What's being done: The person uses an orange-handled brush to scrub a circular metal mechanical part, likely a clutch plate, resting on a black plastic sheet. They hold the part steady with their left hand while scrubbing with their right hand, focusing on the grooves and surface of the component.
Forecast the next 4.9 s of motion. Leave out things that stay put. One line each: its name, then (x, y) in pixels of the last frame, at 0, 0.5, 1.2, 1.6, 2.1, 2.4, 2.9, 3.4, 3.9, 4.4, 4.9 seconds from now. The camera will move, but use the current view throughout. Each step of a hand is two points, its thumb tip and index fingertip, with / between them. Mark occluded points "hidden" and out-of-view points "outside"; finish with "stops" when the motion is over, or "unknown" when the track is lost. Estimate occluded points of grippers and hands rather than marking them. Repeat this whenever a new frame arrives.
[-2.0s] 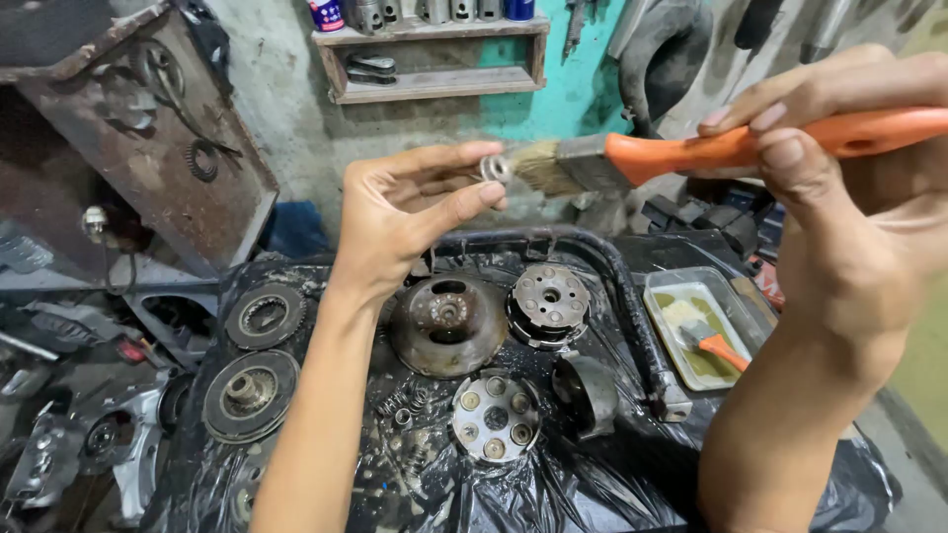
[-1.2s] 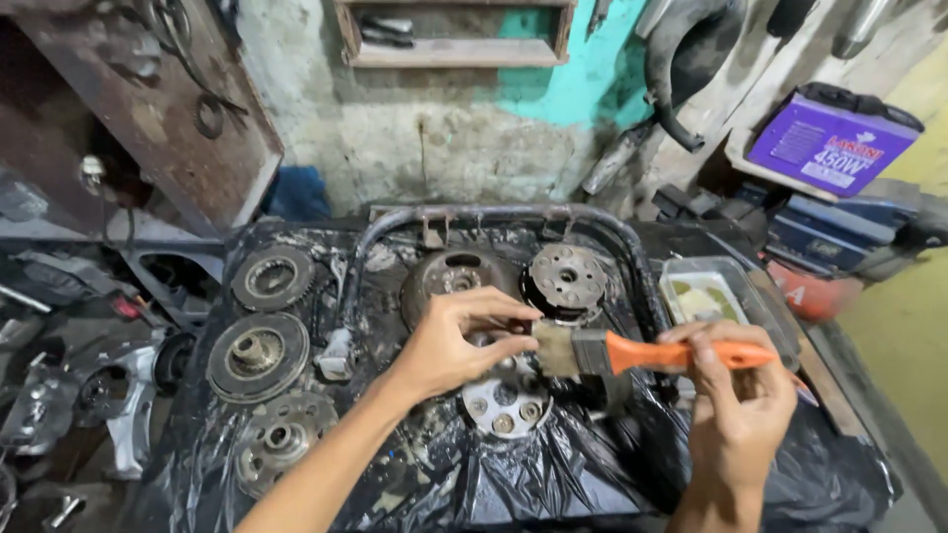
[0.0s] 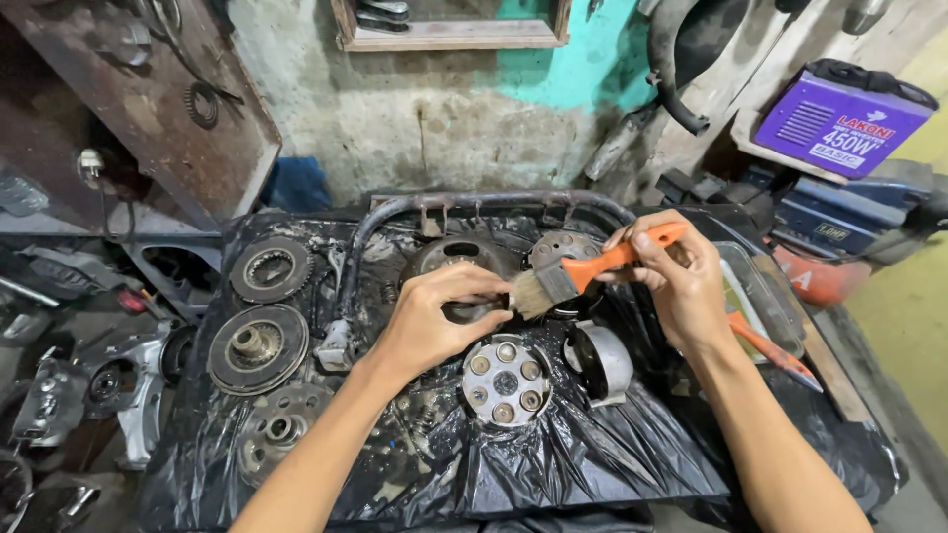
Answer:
left hand: (507, 313)/(510, 289) (516, 309)/(523, 282) (512, 292)/(513, 271) (507, 294)/(512, 274) (502, 296)/(506, 279) stops

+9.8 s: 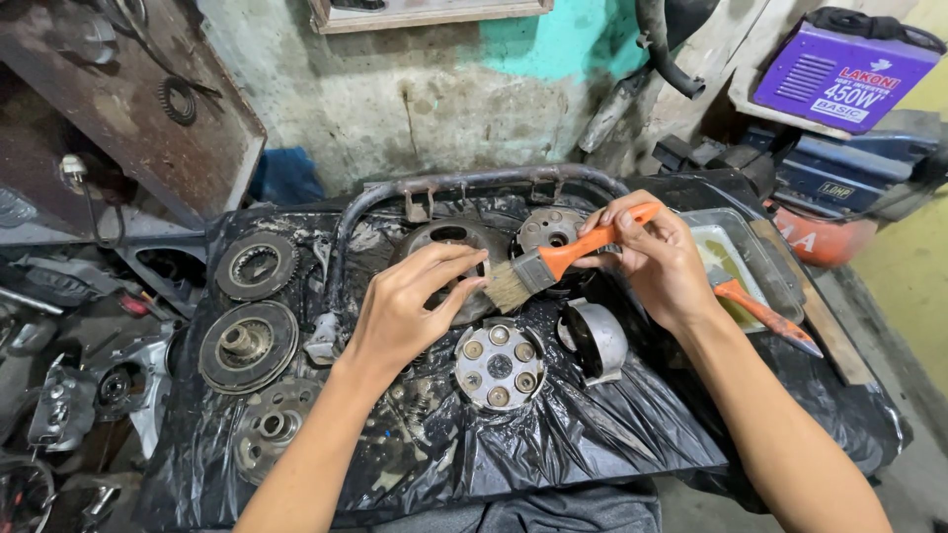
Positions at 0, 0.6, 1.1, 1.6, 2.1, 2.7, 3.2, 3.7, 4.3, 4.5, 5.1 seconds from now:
orange-handled paintbrush: (570, 252) (580, 237) (570, 255) (580, 234) (576, 250) (578, 239) (577, 247) (571, 249) stops
left hand: (479, 276)/(484, 262) (484, 283)/(487, 270) (483, 276)/(487, 260) (482, 281)/(487, 265) (481, 275)/(484, 258) (482, 277)/(489, 241) (481, 272)/(482, 257) (475, 282)/(487, 234) (476, 290)/(481, 232) stops
right hand: (620, 211)/(605, 223) (635, 201)/(621, 212) (615, 213)/(601, 223) (639, 199)/(624, 209) (627, 207)/(611, 219) (632, 201)/(618, 210) (629, 206)/(614, 218) (618, 210)/(606, 219) (619, 216)/(607, 227) stops

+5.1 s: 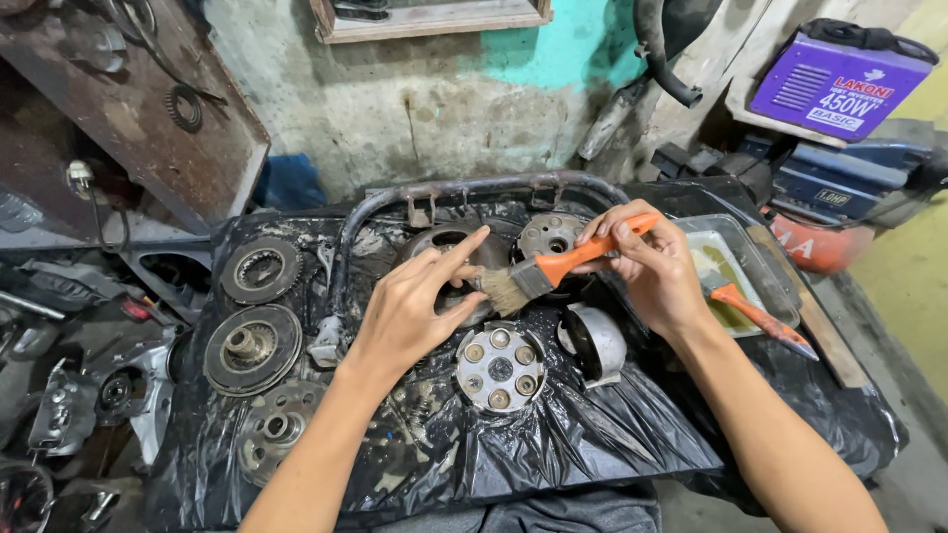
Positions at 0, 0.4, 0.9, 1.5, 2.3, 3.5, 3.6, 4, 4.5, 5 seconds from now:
orange-handled paintbrush: (569, 259) (570, 254) (571, 258) (572, 255) (600, 237) stops
small round metal bushing: (476, 280) (478, 279) (477, 277) (477, 277) (488, 378) (478, 377) stops
left hand: (476, 288)/(481, 232) (479, 289)/(483, 232) (479, 284)/(481, 226) (480, 286)/(482, 231) (477, 389)/(489, 372) (481, 384)/(483, 376) (485, 384)/(479, 378) (479, 339)/(480, 336) (435, 367)/(428, 346) (437, 363)/(431, 352)
right hand: (617, 219)/(602, 232) (618, 219)/(604, 229) (621, 218)/(603, 231) (624, 214)/(608, 227) (648, 201)/(635, 214) stops

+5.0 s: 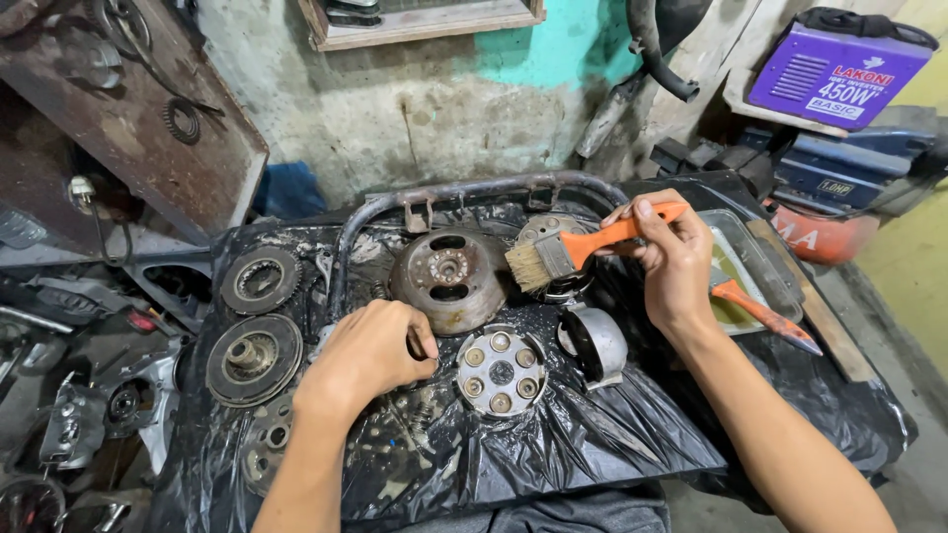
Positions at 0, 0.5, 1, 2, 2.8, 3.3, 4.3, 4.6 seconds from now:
orange-handled paintbrush: (595, 240) (597, 241) (594, 241) (593, 242) (590, 175) (575, 204) (561, 215) (572, 222)
small metal coil spring: hidden hidden (450, 281) hidden (492, 205) (479, 225) (463, 229) (472, 247)
left hand: (434, 368)/(428, 358) (439, 363)/(440, 356) (456, 288)/(439, 289) (446, 273)/(438, 276) (494, 220)/(491, 211) (481, 232)/(475, 229) (455, 233)/(453, 230) (464, 248)/(468, 246)
right hand: (642, 200)/(630, 213) (643, 201)/(631, 213) (644, 202)/(630, 212) (641, 202)/(627, 212) (640, 146)/(632, 155) (633, 168)/(618, 177) (597, 193)/(566, 200) (614, 189)/(582, 200)

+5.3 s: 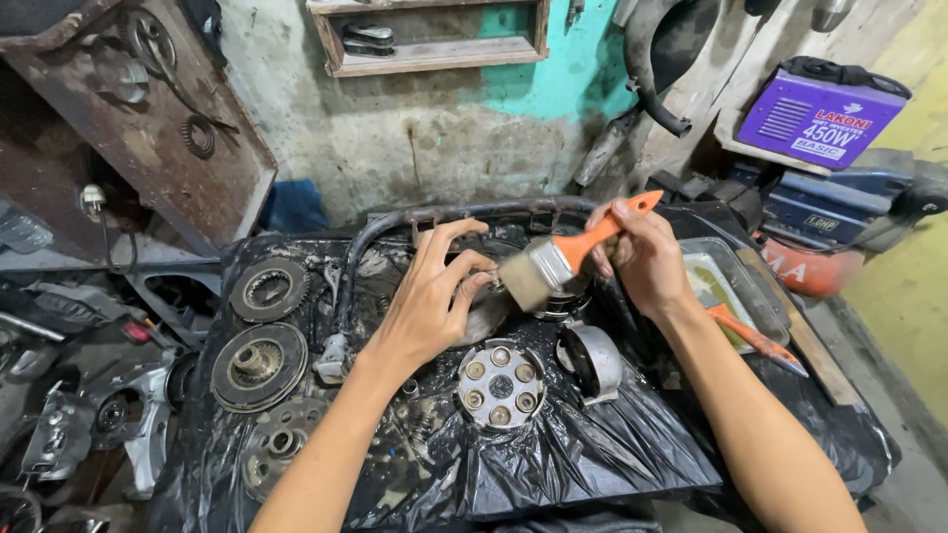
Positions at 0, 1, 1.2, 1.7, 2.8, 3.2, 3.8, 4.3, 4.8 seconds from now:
orange-handled paintbrush: (581, 244) (576, 237) (575, 248) (537, 230) (571, 236) (565, 231) (573, 215) (563, 221) (559, 219)
right hand: (617, 205)/(588, 223) (620, 205)/(587, 220) (616, 208)/(584, 230) (559, 172)/(546, 198) (600, 185)/(581, 206) (599, 184)/(577, 204) (611, 177)/(586, 194) (600, 183)/(575, 199) (596, 183)/(573, 197)

